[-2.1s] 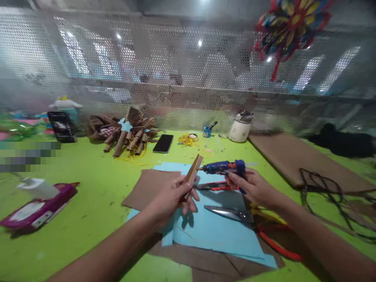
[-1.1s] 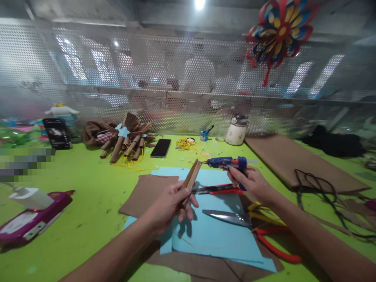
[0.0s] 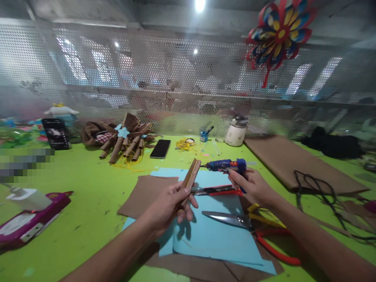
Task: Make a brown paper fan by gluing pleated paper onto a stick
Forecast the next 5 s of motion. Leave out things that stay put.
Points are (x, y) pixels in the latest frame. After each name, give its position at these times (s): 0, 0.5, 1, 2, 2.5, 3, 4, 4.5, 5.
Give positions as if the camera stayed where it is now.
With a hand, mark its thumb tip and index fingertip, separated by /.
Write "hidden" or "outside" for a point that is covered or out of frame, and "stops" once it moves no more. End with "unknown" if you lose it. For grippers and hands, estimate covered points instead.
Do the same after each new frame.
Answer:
blue hot glue gun: (230, 166) (232, 164) (230, 167) (231, 168) (236, 163) (235, 167) (240, 163) (230, 172) (227, 179)
right hand: (230, 172)/(236, 185) (232, 170)/(228, 180) (231, 174)/(227, 185) (232, 174)/(230, 187) (236, 169)/(229, 175) (236, 174)/(231, 182) (241, 170)/(234, 178) (232, 179)/(225, 188) (227, 188)/(222, 198)

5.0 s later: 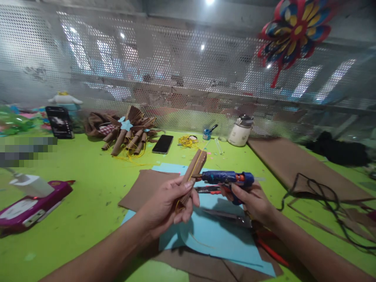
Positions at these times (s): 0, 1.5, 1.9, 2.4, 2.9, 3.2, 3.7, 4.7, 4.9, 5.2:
blue hot glue gun: (231, 179) (232, 179) (231, 181) (235, 173) (240, 159) (248, 162) (245, 163) (252, 166) stops
left hand: (194, 180)/(200, 184) (195, 182)/(200, 186) (195, 182)/(198, 187) (197, 184)/(199, 191) (198, 185)/(199, 192) (200, 188)/(198, 193) (199, 189)/(197, 189) (196, 185)/(197, 182) stops
right hand: (230, 187)/(224, 196) (232, 188)/(230, 190) (231, 191)/(229, 195) (236, 182)/(229, 184) (238, 165)/(238, 166) (244, 167)/(247, 166) (248, 164)/(247, 163) (224, 191)/(220, 184) stops

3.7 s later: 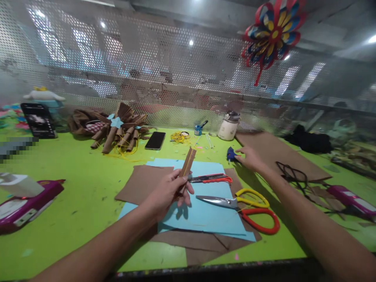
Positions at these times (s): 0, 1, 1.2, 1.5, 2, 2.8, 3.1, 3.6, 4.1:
pleated brown paper with yellow string: (185, 171) (183, 169) (182, 169) (180, 169) (179, 169) (180, 169) (180, 169) (186, 172) (201, 189)
red utility knife: (211, 179) (210, 176) (208, 177) (207, 176) (211, 163) (210, 167) (208, 168) stops
left hand: (191, 177)/(190, 177) (189, 175)/(190, 172) (187, 173)/(189, 171) (187, 173)/(189, 171) (185, 172)/(186, 171) (186, 173)/(187, 172) (187, 173)/(187, 174) (192, 177)/(191, 180) (198, 196)/(204, 199)
right hand: (235, 155)/(234, 154) (214, 179)/(210, 174) (212, 181)/(209, 175) (212, 180)/(211, 176) (220, 168)/(219, 166) (216, 172)/(217, 170) (214, 173)/(216, 172) (214, 170)/(213, 166) (217, 195)/(206, 173)

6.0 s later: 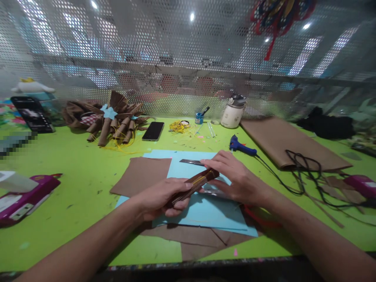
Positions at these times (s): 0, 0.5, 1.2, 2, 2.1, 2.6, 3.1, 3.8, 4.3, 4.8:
pleated brown paper with yellow string: (193, 186) (194, 184) (188, 173) (163, 157) (163, 158) (168, 164) (172, 166) (178, 161) (183, 164) (184, 168)
left hand: (194, 185)/(201, 193) (194, 187)/(197, 197) (191, 176)/(193, 183) (166, 160)/(168, 162) (166, 161)/(169, 163) (172, 165)/(174, 171) (175, 165)/(177, 172) (179, 167)/(180, 177) (178, 174)/(185, 164) (185, 179)/(191, 172)
right hand: (209, 181)/(201, 164) (214, 186)/(202, 159) (212, 165)/(214, 171) (163, 207)/(162, 217) (164, 206)/(164, 220) (176, 222)/(171, 219) (177, 230)/(170, 224) (192, 143)/(201, 128) (183, 156)/(192, 138) (188, 152)/(192, 142)

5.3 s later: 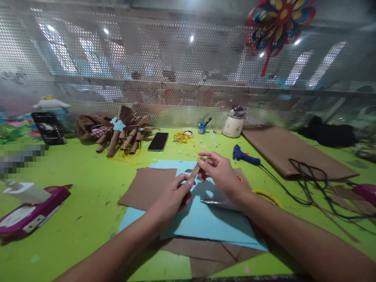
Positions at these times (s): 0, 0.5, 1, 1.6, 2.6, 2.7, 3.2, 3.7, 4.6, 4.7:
pleated brown paper with yellow string: (191, 179) (191, 180) (191, 179) (191, 179) (185, 190) (185, 192) (187, 190) (187, 193) (186, 195) (185, 196)
right hand: (197, 161)/(198, 156) (201, 161)/(200, 157) (199, 157)/(197, 158) (193, 167)/(194, 157) (193, 165)/(189, 164) (192, 165)/(191, 164) (196, 165)/(193, 166) (194, 168)/(192, 164) (196, 159)/(193, 164) (193, 165)/(191, 165)

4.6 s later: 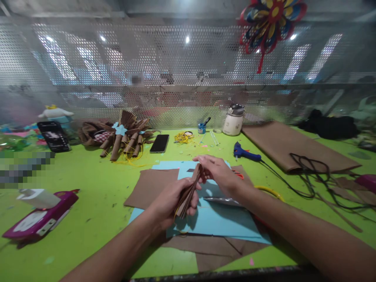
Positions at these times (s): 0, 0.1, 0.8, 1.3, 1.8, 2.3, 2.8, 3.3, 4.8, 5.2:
blue hot glue gun: (244, 153) (244, 153) (244, 153) (244, 153) (244, 153) (244, 153) (241, 151) (242, 153) (223, 161) (223, 163)
right hand: (197, 158)/(194, 163) (194, 164)/(192, 164) (194, 170)/(192, 167) (196, 171)/(191, 168) (197, 171)/(194, 166) (206, 157)/(205, 160) (249, 158)/(244, 153) (249, 159)/(247, 155) (226, 166)/(232, 183) (226, 168)/(234, 185)

